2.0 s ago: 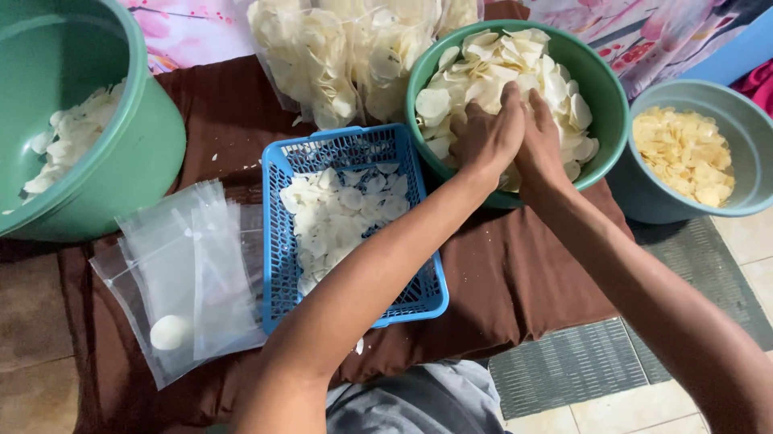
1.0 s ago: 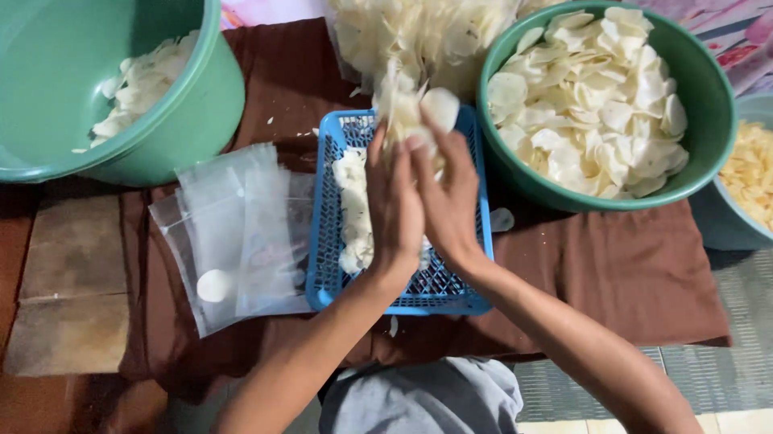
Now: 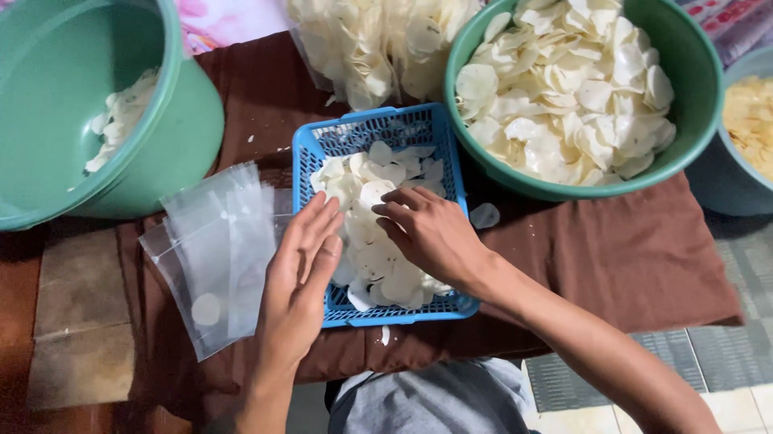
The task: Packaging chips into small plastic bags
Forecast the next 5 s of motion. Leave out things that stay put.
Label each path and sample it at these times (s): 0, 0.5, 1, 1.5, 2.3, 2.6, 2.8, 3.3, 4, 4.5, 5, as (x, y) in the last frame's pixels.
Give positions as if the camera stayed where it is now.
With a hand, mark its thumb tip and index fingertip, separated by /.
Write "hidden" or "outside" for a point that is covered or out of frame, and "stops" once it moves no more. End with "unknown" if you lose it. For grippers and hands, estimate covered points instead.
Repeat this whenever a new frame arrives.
clear plastic zip bag: (260, 253) (260, 253) (260, 253) (260, 253) (260, 253) (260, 253) (260, 253) (260, 253) (260, 253) (260, 253) (274, 240)
handful of white chips: hidden hidden hidden hidden (576, 41) (594, 28) (603, 20) (554, 13) (387, 179) (332, 218) hidden
left hand: (337, 246)/(327, 197) (530, 78)/(481, 65) (543, 8)/(507, 20) (555, 53)/(537, 44) (576, 17)/(521, 30) (598, 3)/(562, 12) outside/(573, 0) outside (365, 178)/(374, 160) (313, 206)/(312, 189) (254, 244)/(242, 229)
right hand: (387, 222)/(381, 210) outside (556, 29)/(566, 21) (627, 19)/(645, 30) (590, 32)/(614, 32) (618, 11)/(605, 18) (645, 1)/outside outside (412, 156)/(411, 128) (358, 199)/(327, 197) (303, 189)/(291, 180)

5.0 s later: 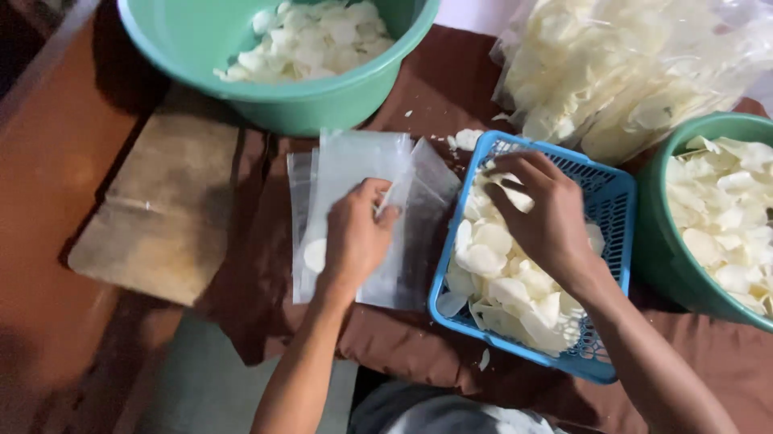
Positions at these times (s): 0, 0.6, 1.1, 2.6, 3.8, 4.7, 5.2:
clear plastic zip bag: (411, 217) (469, 80) (494, 93) (577, 125) (504, 125) (471, 120) (446, 147)
blue plastic basket: (534, 253) (534, 253) (534, 253) (534, 253) (534, 253) (533, 246) (548, 241)
left hand: (393, 213)/(388, 193) (555, 138)/(498, 109) (485, 146)/(490, 131) (592, 242)/(565, 241) (512, 159)/(507, 95) (498, 190)/(459, 105) (490, 214)/(447, 135)
right hand: (489, 185)/(487, 171) (507, 138)/(512, 141) (495, 148)/(505, 144) (552, 97)/(574, 43) (556, 182)/(525, 148) (481, 348)/(485, 323) (528, 242)/(546, 189)

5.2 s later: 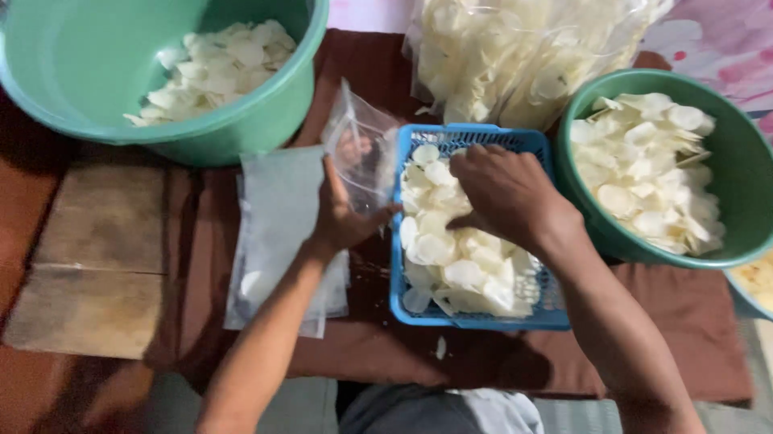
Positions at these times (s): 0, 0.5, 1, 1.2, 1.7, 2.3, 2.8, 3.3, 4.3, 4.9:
clear plastic zip bag: (360, 151) (362, 162) (376, 166) (381, 169) (396, 169) (398, 164) (391, 160) (394, 159) (396, 168) (372, 147)
round white chip: hidden hidden hidden (462, 138) (449, 150) hidden hidden hidden hidden hidden
left hand: (410, 209)/(355, 140) (412, 223)/(360, 153) (418, 222)/(368, 150) (418, 226)/(371, 152) (418, 216)/(377, 144) (414, 211)/(369, 143) (414, 204)/(369, 142) (413, 206)/(369, 144) (419, 207)/(374, 144) (416, 207)/(322, 134)
right hand: (458, 228)/(464, 175) (442, 202)/(440, 157) (458, 191)/(453, 176) (468, 155)/(459, 131) (460, 137)/(461, 129) (457, 179)/(449, 172) (484, 118)/(500, 101) (451, 166)/(447, 146) (435, 150)/(427, 148) (422, 162)/(414, 162)

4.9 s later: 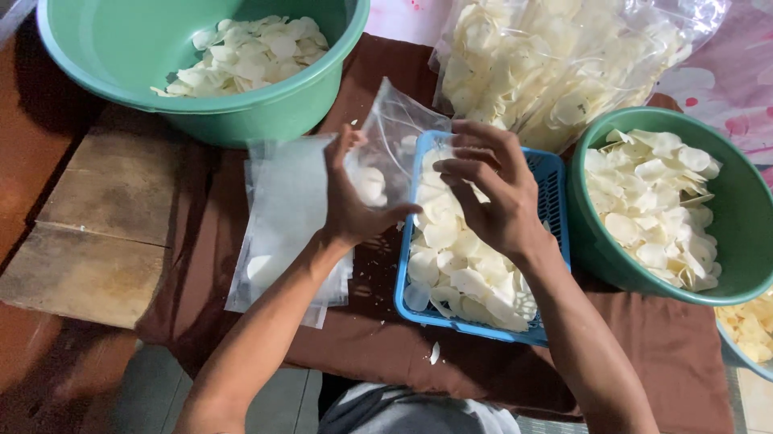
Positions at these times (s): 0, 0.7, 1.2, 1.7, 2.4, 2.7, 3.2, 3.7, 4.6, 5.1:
clear plastic zip bag: (396, 145) (410, 159) (413, 160) (354, 174) (420, 150) (418, 145) (415, 142) (422, 150) (395, 131) (395, 138)
left hand: (426, 211)/(346, 125) (431, 204)/(388, 128) (425, 211)/(380, 132) (384, 190)/(376, 178) (431, 236)/(393, 143) (426, 216)/(378, 132) (422, 211)/(382, 137) (423, 210)/(384, 138) (408, 193)/(365, 138) (407, 196)/(371, 131)
right hand: (447, 164)/(439, 163) (478, 158)/(446, 141) (427, 230)/(438, 133) (489, 168)/(499, 94) (470, 174)/(469, 162) (476, 148)/(478, 144) (492, 171)/(488, 172) (530, 124)/(556, 105) (448, 192)/(453, 178) (443, 204)/(448, 179)

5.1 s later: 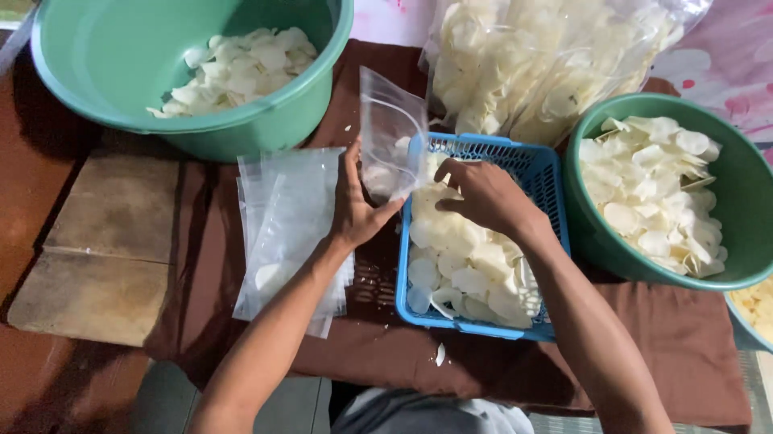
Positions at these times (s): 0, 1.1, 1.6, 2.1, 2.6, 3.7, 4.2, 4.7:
clear plastic zip bag: (391, 139) (418, 144) stops
right hand: (444, 202)/(447, 176) (454, 184)/(453, 163) (455, 186)/(465, 190) (486, 131)/(490, 127) (493, 121)/(481, 119) (470, 167)/(473, 158) (498, 125)/(488, 116) (439, 191)/(448, 189)

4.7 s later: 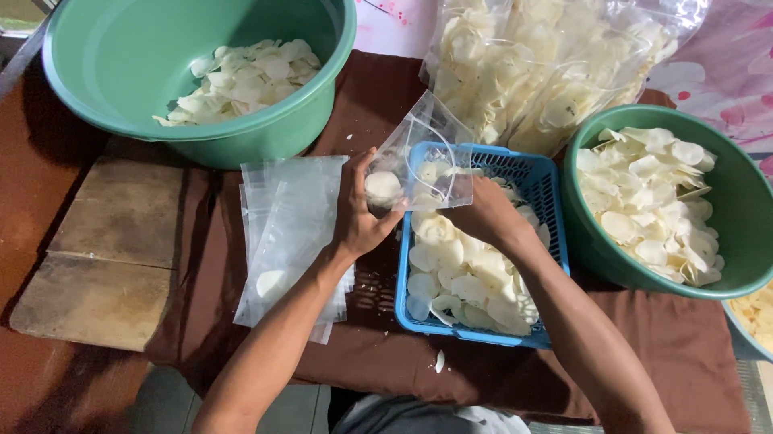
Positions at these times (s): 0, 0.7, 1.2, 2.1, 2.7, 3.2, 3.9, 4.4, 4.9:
clear plastic zip bag: (417, 160) (417, 160) (414, 156) (384, 141) (396, 146) (401, 149) (403, 156) (399, 133) (389, 134)
left hand: (404, 203)/(377, 151) (405, 204)/(378, 150) (399, 202)/(369, 147) (408, 201)/(368, 151) (406, 204)/(371, 149) (407, 206)/(371, 150) (402, 201)/(365, 151) (391, 193)/(374, 152) (402, 192)/(375, 164)
right hand: (437, 202)/(446, 199) (496, 143)/(496, 129) (499, 143)/(482, 128) (475, 209)/(467, 180) (467, 164)/(465, 162) (462, 180)/(462, 178) (475, 142)/(467, 136) (463, 183)/(466, 170) (447, 214)/(451, 188)

